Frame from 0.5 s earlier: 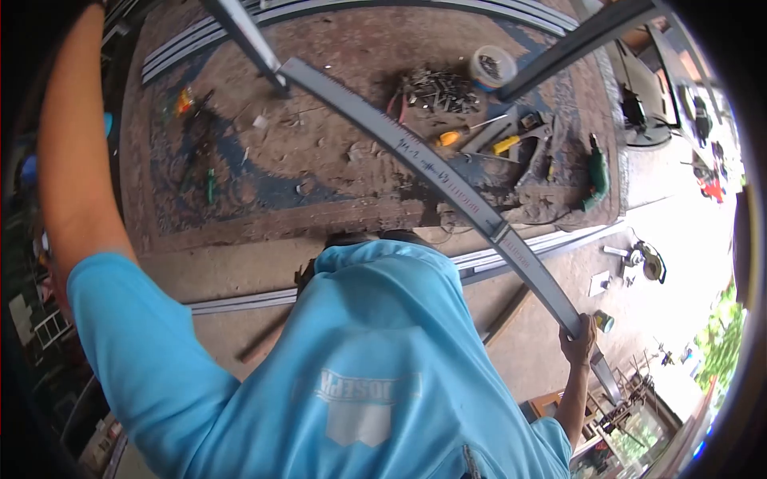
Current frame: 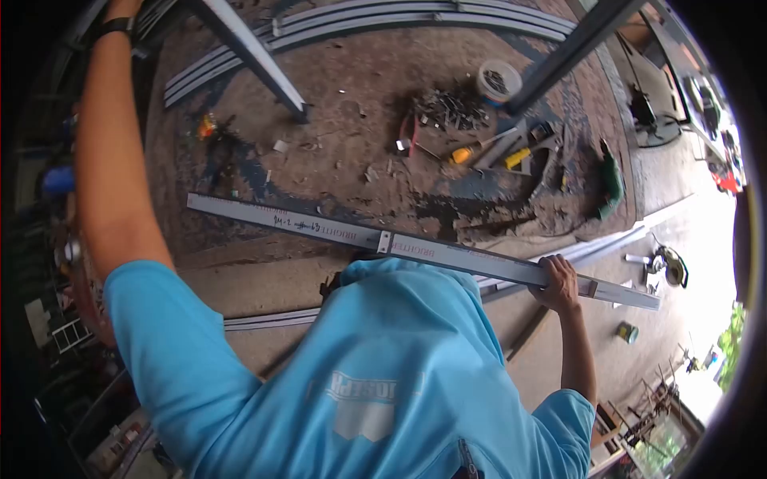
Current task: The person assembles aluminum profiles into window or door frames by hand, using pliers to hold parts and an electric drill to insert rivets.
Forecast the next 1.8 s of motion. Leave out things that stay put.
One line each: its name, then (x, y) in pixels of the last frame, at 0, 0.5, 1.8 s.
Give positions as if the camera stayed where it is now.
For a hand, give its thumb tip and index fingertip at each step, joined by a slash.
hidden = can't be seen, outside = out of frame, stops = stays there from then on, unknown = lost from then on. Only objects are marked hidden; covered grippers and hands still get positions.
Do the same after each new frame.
long grey aluminum profile with brackets: (455, 256) (377, 236) (463, 229)
right hand: (533, 282)/(540, 264) (404, 250)/(405, 221) (456, 236)/(444, 215)

